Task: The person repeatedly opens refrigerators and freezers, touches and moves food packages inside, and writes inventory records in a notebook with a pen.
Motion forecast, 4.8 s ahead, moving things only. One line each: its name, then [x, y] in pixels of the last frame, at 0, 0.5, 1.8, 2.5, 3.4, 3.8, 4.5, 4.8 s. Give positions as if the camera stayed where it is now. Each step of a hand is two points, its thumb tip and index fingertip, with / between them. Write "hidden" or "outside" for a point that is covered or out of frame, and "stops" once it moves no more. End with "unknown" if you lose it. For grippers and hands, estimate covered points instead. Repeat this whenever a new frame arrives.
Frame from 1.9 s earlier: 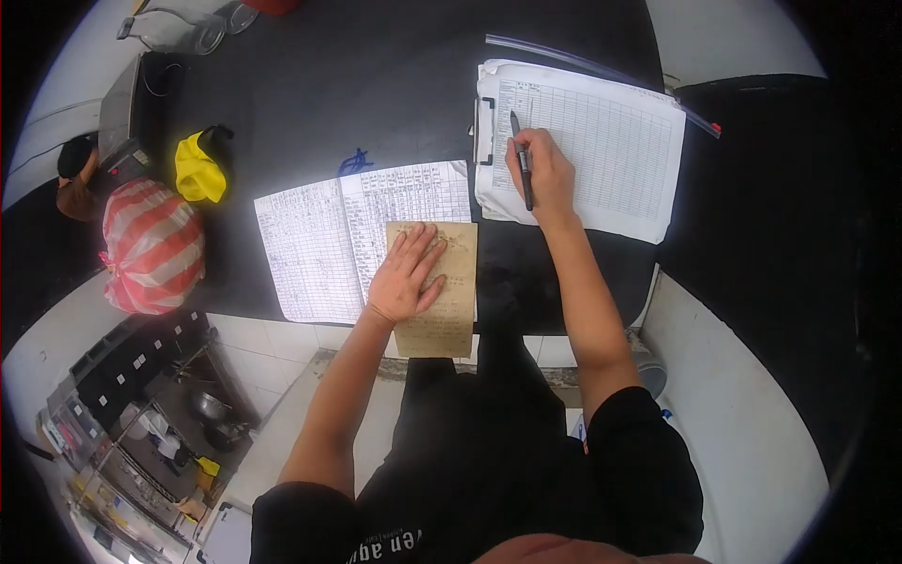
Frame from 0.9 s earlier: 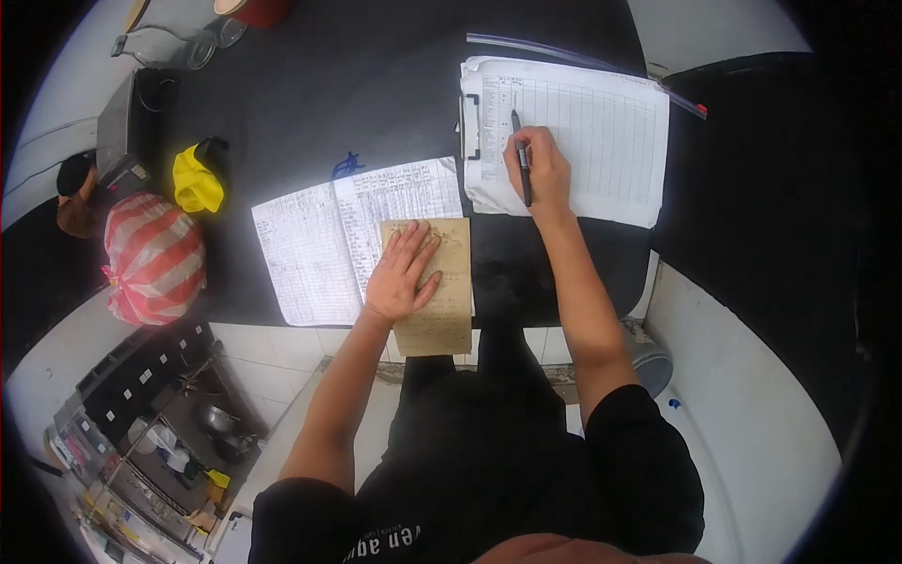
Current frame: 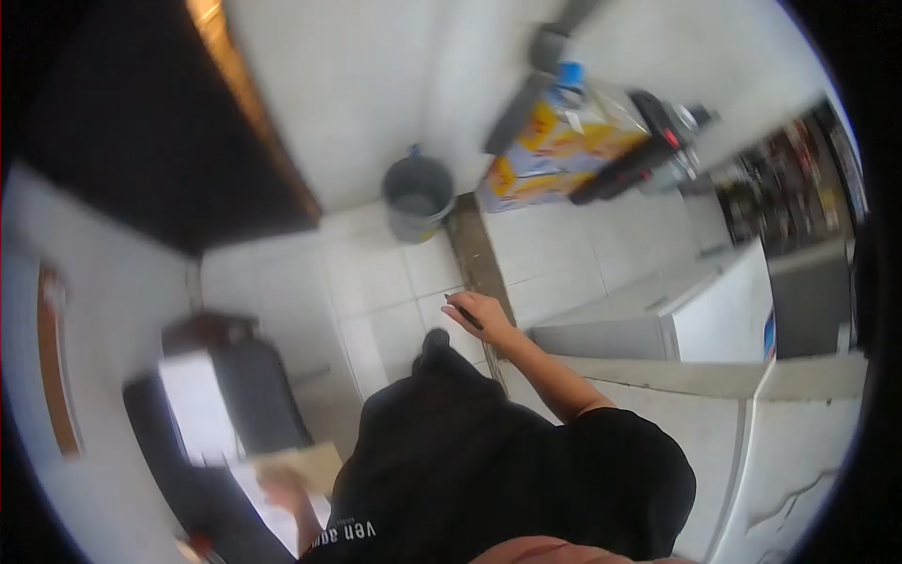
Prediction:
black pen: [464, 313] [698, 144] [795, 183] hidden [814, 152] [788, 166] [736, 193] [716, 203]
upright freezer door: hidden [802, 260] [802, 260] [806, 267] [794, 204] [786, 187] [731, 201] [731, 201]
left hand: [285, 472]/[263, 474] [461, 209]/[456, 185] [802, 168]/[806, 168] [810, 216]/[812, 218] [789, 201]/[791, 206] [772, 216]/[774, 222] [733, 227]/[732, 235] [724, 231]/[722, 241]
right hand: [448, 310]/[455, 303] [697, 131]/[701, 133] [794, 176]/[795, 177] [838, 216]/[839, 219] [823, 166]/[826, 173] [810, 143]/[813, 152] [736, 168]/[732, 169] [717, 209]/[713, 209]

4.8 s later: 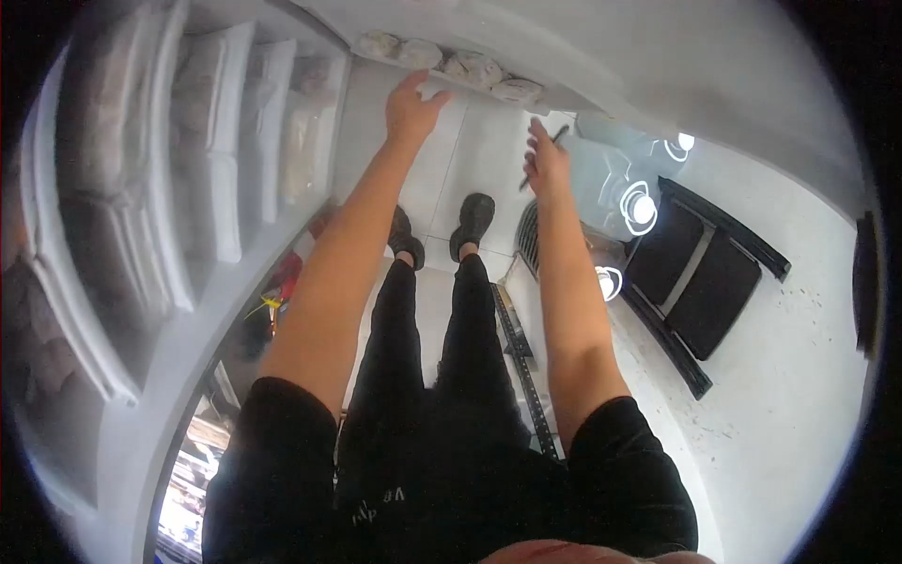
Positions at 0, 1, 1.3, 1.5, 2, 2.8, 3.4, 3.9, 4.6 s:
black pen: [544, 157] [526, 119] [523, 173] [520, 203] [529, 180] [569, 193] [553, 207] [511, 217] hidden
small white food packet: hidden [512, 92] [520, 139] [514, 171] [507, 169] [558, 183] [529, 199] [489, 212] hidden
plastic-wrapped brownish food packet: [472, 68] [485, 65] [487, 69] [478, 69] [401, 62] [609, 72] [607, 80] stops
white plastic-wrapped food packet: [419, 54] [419, 54] [419, 54] [419, 54] [419, 54] [419, 54] [421, 55] [417, 49] [686, 109]
left hand: [450, 92]/[423, 69] [505, 77]/[465, 54] [502, 83]/[469, 55] [498, 82]/[462, 58] [414, 60]/[394, 60] [628, 98]/[613, 44] [447, 67]/[406, 45] [443, 67]/[408, 47] [673, 146]/[662, 64]
right hand: [533, 120]/[528, 132] [521, 84]/[525, 97] [529, 133]/[528, 147] [518, 164]/[520, 180] [509, 168]/[511, 170] [538, 189]/[547, 175] [527, 204]/[535, 195] [484, 217]/[495, 208] [514, 225]/[521, 214]

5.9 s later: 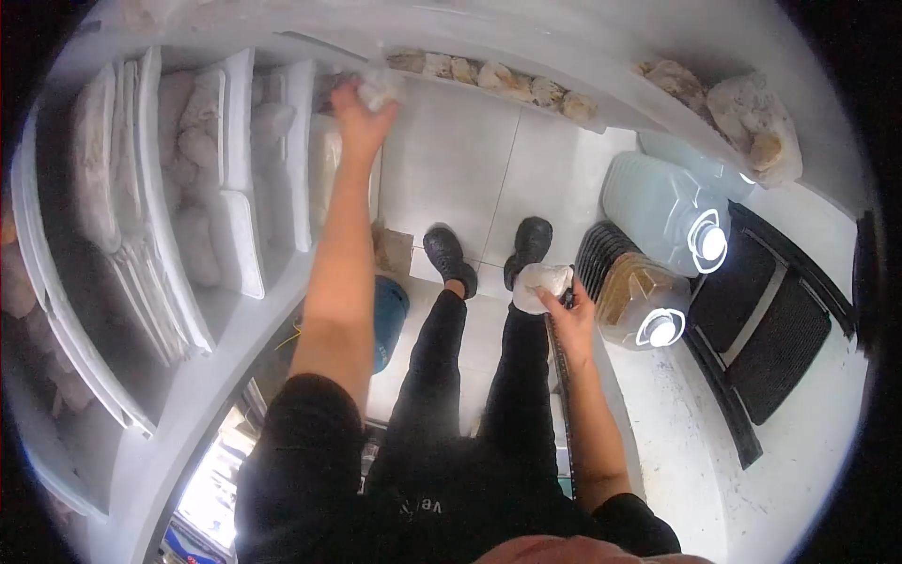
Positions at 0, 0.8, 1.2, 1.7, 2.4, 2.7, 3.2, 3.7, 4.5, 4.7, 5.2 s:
black pen: [569, 292] [560, 296] [564, 298] [571, 302] [574, 303] [575, 302] [570, 302] [556, 286] [543, 203] [620, 279] [717, 360]
small white food packet: [541, 286] [537, 293] [545, 295] [556, 300] [559, 301] [559, 301] [551, 301] [530, 280] [422, 56] stops
small wrapped food portion: [376, 92] [445, 107] [468, 111] [493, 121] [534, 130] [556, 134] [543, 139] [399, 58] [387, 58] hidden hidden
left hand: [392, 102]/[353, 79] [447, 120]/[449, 76] [466, 120]/[470, 87] [491, 132]/[497, 88] [524, 139]/[532, 106] [547, 140]/[555, 103] [545, 145]/[543, 102] [407, 75]/[385, 55] [432, 83]/[406, 67] [499, 142]/[445, 100] [786, 195]/[747, 65]
right hand: [541, 291]/[549, 278] [533, 298]/[542, 285] [538, 300]/[547, 286] [547, 304]/[555, 287] [549, 304]/[554, 288] [550, 304]/[557, 291] [544, 303]/[551, 288] [534, 281]/[537, 276] [520, 200]/[515, 202] [600, 269]/[601, 265] [703, 344]/[704, 336]

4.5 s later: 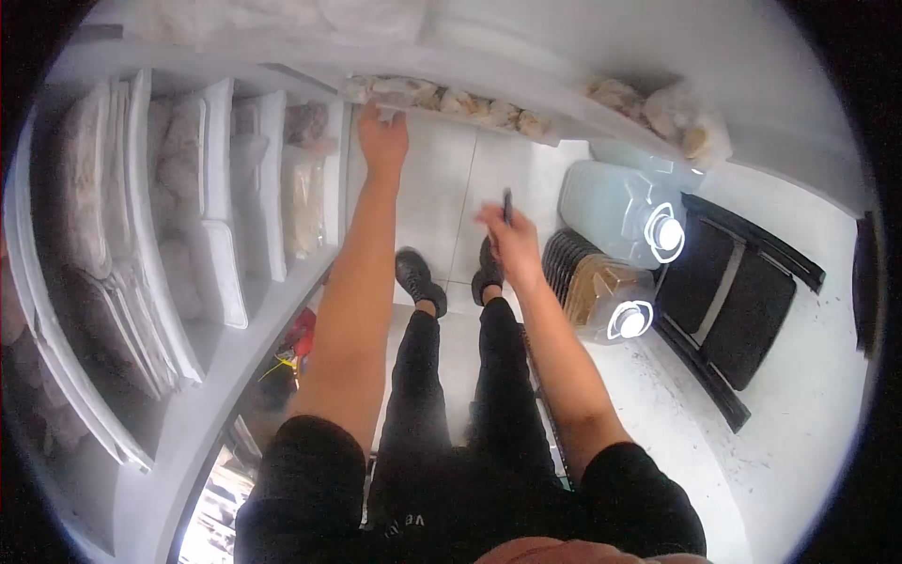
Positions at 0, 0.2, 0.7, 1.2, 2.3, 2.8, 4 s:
black pen: [507, 214] [585, 274] [682, 323] [618, 336] [826, 185] [817, 170] [801, 255]
upright freezer door: [550, 42] [550, 42] [550, 42] [550, 42] hidden hidden outside
plastic-wrapped brownish food packet: [616, 97] [616, 97] [616, 97] [616, 97] [610, 87] [639, 87] hidden
white plastic-wrapped food packet: [686, 121] [686, 121] [687, 117] [480, 132] hidden hidden hidden
left hand: [399, 112]/[375, 97] [471, 162]/[426, 128] [719, 173]/[676, 75] [518, 147]/[471, 125] [652, 130]/[579, 70] [701, 134]/[610, 48] [461, 109]/[435, 95]
right hand: [486, 214]/[481, 216] [565, 267]/[566, 265] [665, 310]/[666, 304] [605, 330]/[603, 327] [829, 186]/[818, 144] [815, 172]/[808, 139] [813, 251]/[800, 214]

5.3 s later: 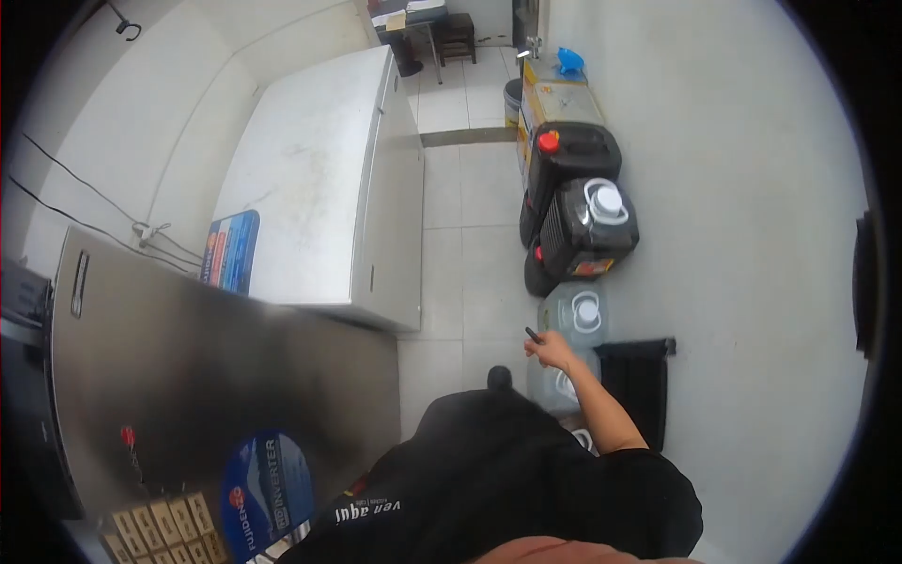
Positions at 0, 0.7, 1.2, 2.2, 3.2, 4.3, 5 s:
black pen: [537, 338] [508, 127] [489, 30] [454, 8] [410, 10] stops
left hand: [377, 466]/[372, 463] [399, 81]/[389, 68] [411, 15]/[403, 9] [394, 4]/[391, 1] [399, 14]/[400, 12] stops
right hand: [525, 341]/[531, 351] [500, 128]/[511, 137] [481, 27]/[487, 37] [450, 4]/[450, 12] [403, 12]/[406, 13] stops

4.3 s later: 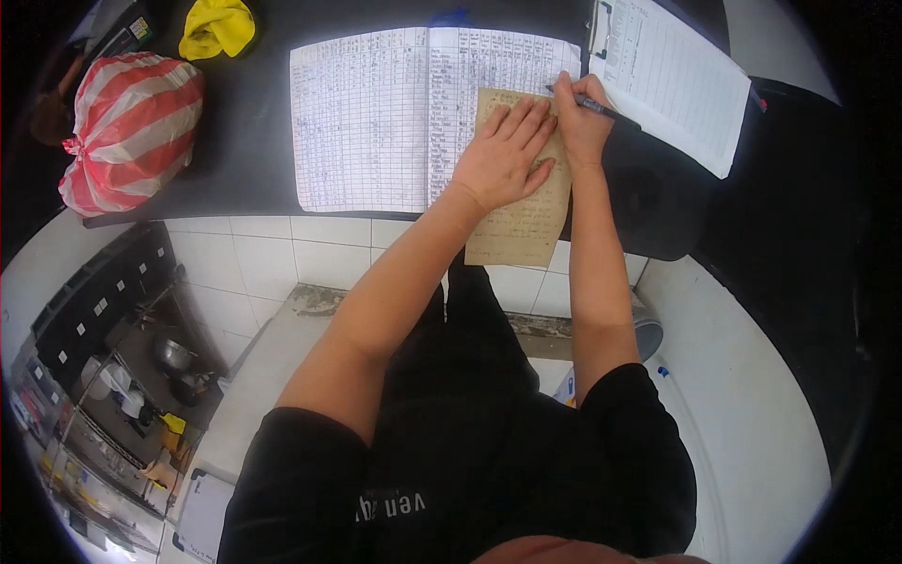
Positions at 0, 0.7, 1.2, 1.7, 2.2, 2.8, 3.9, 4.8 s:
black pen: [593, 107] [596, 104] [615, 112] [637, 149] [635, 147] [633, 147] [593, 485] [434, 551]
brown paper sheet: [519, 178] [520, 178] [521, 180] [522, 182] [531, 185] [534, 193] [596, 289] hidden
left hand: [550, 162]/[552, 118] [549, 161]/[552, 118] [550, 161]/[552, 119] [548, 167]/[551, 122] [557, 171]/[559, 128] [560, 181]/[563, 140] [622, 280]/[660, 275] [519, 562]/outside
right hand: [558, 77]/[568, 97] [560, 76]/[569, 96] [577, 76]/[583, 97] [615, 112]/[614, 135] [613, 110]/[613, 132] [611, 109]/[609, 128] [609, 478]/[599, 474] [437, 552]/[436, 548]

